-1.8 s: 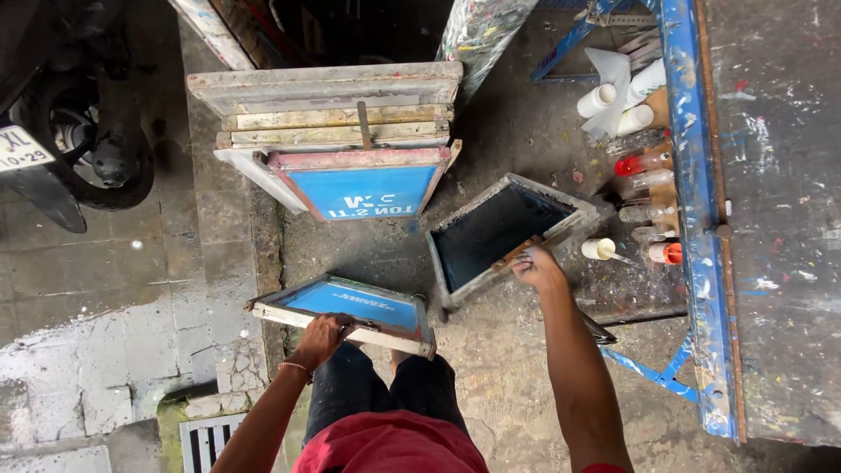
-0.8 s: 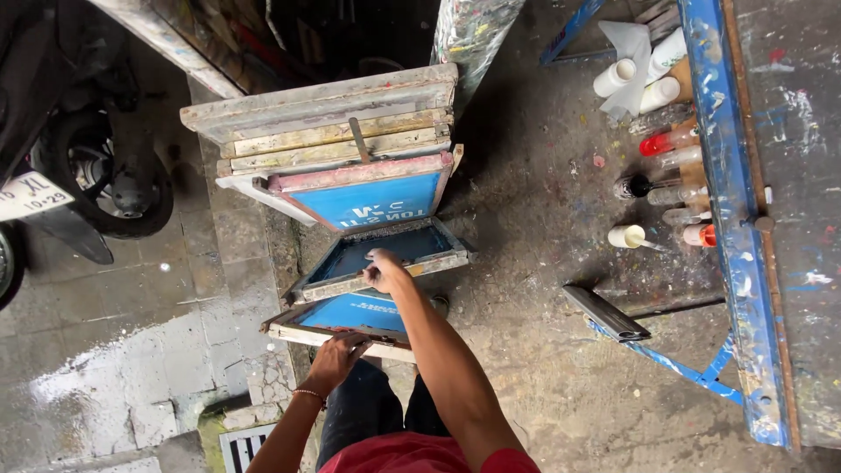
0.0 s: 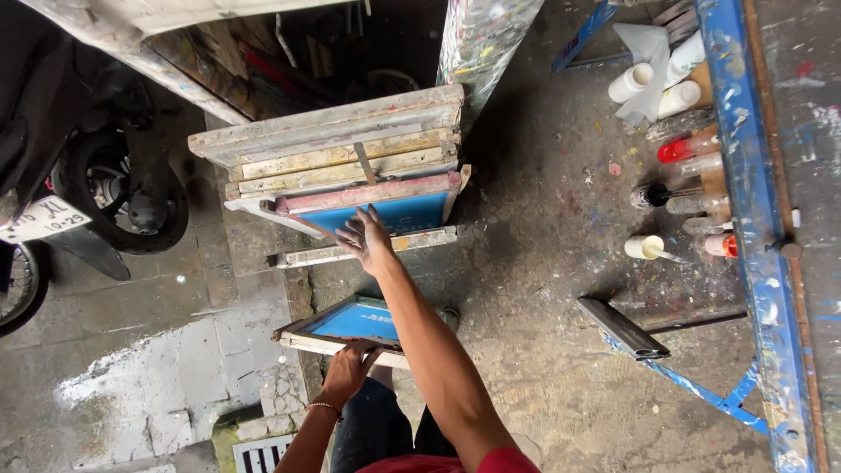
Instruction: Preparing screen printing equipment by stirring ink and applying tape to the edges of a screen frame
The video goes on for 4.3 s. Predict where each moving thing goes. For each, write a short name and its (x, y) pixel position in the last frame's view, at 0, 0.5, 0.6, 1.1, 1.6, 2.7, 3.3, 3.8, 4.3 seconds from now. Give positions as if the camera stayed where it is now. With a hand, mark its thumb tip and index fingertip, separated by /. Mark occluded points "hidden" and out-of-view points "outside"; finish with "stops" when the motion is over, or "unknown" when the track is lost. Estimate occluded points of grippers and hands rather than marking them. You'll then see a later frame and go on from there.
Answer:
dark blue printing screen with wooden frame: (365, 246) (371, 218) stops
blue Lucky Thirteen printing screen: (357, 328) (388, 317) (398, 313) (481, 291) (492, 292) (477, 271) (471, 290) (472, 313) (486, 351)
left hand: (381, 349)/(379, 345) (398, 321)/(392, 320) (414, 316)/(408, 315) (497, 317)/(485, 312) (390, 165)/(366, 148) (406, 102)/(396, 118) (348, 151)/(334, 134) (345, 239)/(345, 227) (383, 310)/(380, 318)
right hand: (358, 211)/(367, 210) (414, 346)/(413, 308) (427, 345)/(434, 306) (476, 319)/(507, 290) (506, 307)/(518, 301) (491, 288)/(512, 286) (482, 310)/(499, 304) (484, 336)/(503, 329) (523, 368)/(531, 374)

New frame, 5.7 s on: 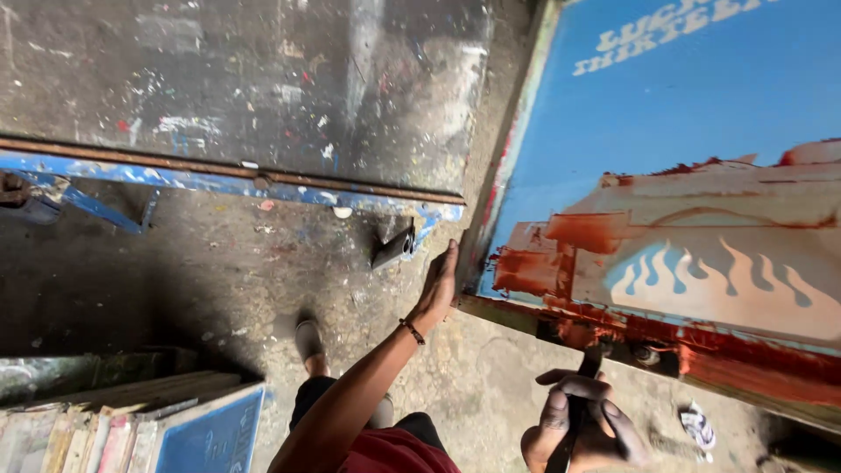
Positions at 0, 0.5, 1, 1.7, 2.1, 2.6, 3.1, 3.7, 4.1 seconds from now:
blue Lucky Thirteen printing screen: (683, 164) (558, 87) (382, 70) (323, 61) (327, 72) (342, 81) (355, 93) (363, 73) (364, 84)
left hand: (452, 242)/(449, 269) (414, 206)/(418, 201) (207, 172)/(227, 128) (198, 204)/(205, 204) (195, 222)/(207, 217) (193, 207)/(208, 203) (220, 199)/(228, 200) (224, 207)/(237, 209) (231, 210)/(211, 198)
right hand: (562, 389)/(573, 376) (449, 287)/(457, 292) (385, 293)/(380, 291) (349, 275)/(339, 273) (347, 275)/(336, 272) (347, 279)/(339, 278) (346, 276)/(339, 273) (350, 285)/(339, 275) (352, 292)/(346, 267)

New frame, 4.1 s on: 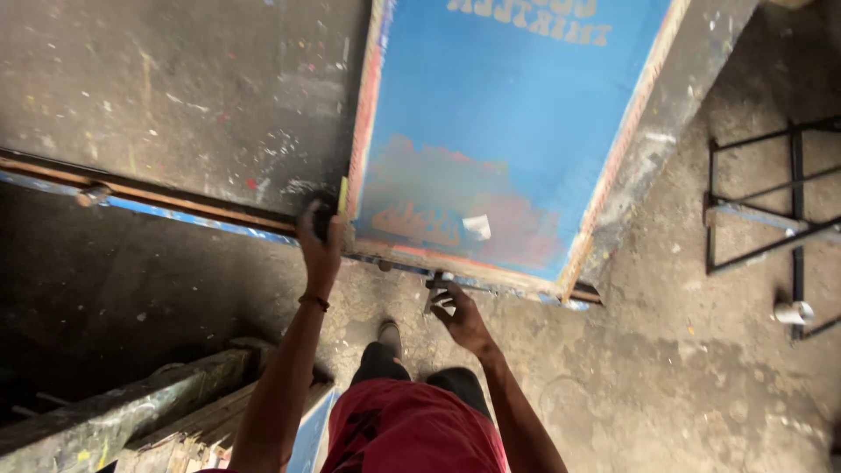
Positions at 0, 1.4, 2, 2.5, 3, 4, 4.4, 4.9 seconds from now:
blue Lucky Thirteen printing screen: (497, 125) (308, 138) stops
left hand: (337, 220)/(319, 206) (590, 393)/(583, 357) (676, 372)/(659, 325) (833, 400)/(801, 335) outside outside outside outside
right hand: (434, 310)/(431, 286) (650, 409)/(633, 382) (798, 428)/(776, 389) outside outside outside outside outside

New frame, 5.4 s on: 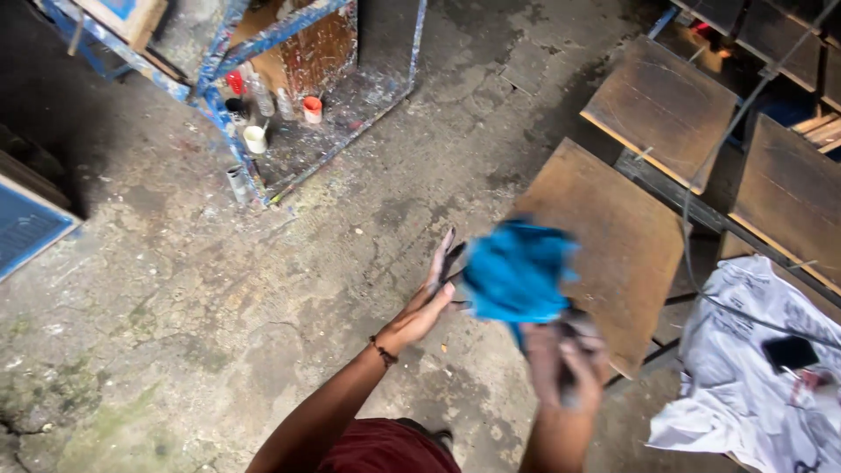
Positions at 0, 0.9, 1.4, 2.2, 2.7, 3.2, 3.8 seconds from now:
blue cloth rag: (518, 272) (334, 167) (426, 133) (502, 91) (511, 150) (524, 199) (542, 220)
left hand: (452, 285)/(449, 242) (346, 166)/(345, 173) (408, 143)/(409, 169) (479, 188)/(489, 178) (458, 258)/(481, 237) (441, 278)/(438, 272) (465, 302)/(464, 296)
right hand: (567, 349)/(569, 319) (361, 220)/(349, 206) (414, 200)/(407, 194) (505, 124)/(509, 131) (496, 203)/(500, 201) (477, 240)/(494, 242) (485, 257)/(502, 256)

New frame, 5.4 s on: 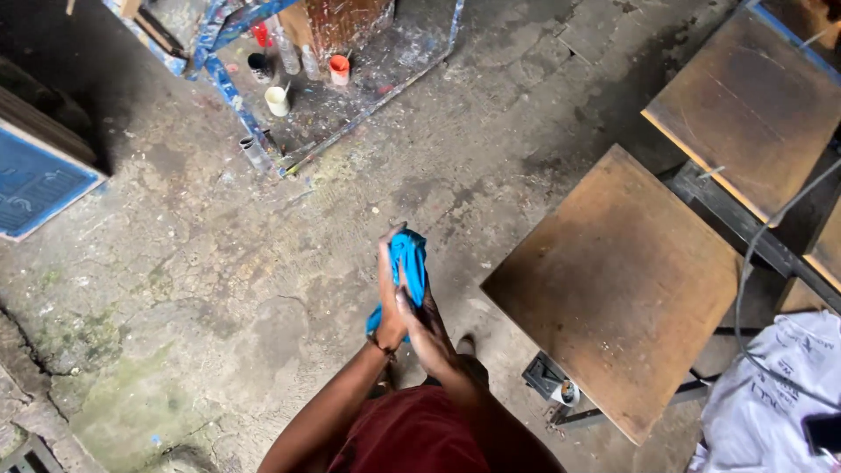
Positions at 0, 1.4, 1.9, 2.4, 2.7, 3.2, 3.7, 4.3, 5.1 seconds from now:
blue cloth rag: (406, 272) (605, 335) stops
roll of clear tape: hidden hidden hidden (270, 408) (108, 389) outside outside (43, 2) (105, 125)
strip of clear tape: hidden hidden hidden hidden hidden hidden hidden (98, 55) (98, 87)
left hand: (411, 263)/(403, 229) (445, 309)/(448, 299) (466, 321)/(457, 293) (357, 372)/(302, 314) (245, 351)/(195, 311) (75, 273)/(65, 258) (32, 132)/(49, 142) (93, 51)/(101, 64) (57, 20)/(54, 25)

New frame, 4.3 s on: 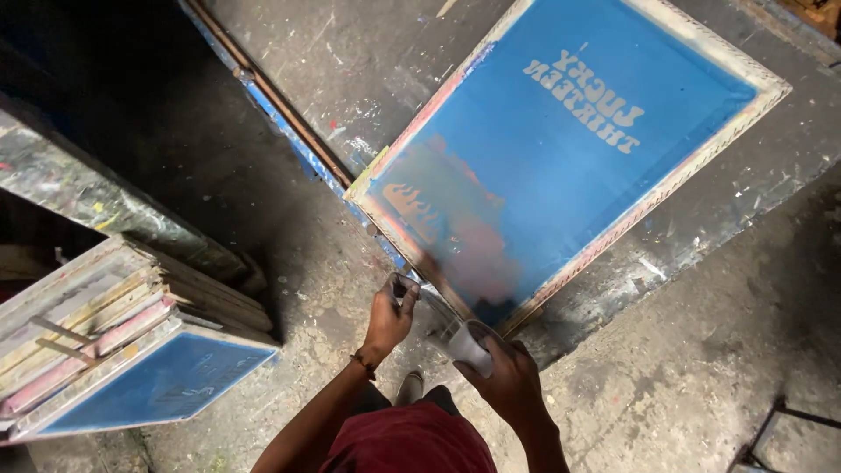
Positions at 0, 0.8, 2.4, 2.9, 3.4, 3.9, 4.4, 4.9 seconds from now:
roll of clear tape: (470, 346) (444, 394) (438, 357) (423, 400) stops
strip of clear tape: (431, 302) (377, 278) hidden hidden (114, 312) (344, 281) (349, 281) (350, 295)
left hand: (417, 287)/(414, 289) (323, 176)/(318, 179) unknown
right hand: (458, 363)/(475, 337) (435, 395)/(450, 390) (418, 361)/(422, 362) (307, 380)/(344, 378) (294, 469)/outside (408, 391)/(407, 397) (412, 386)/(410, 392) (418, 395)/(414, 402)

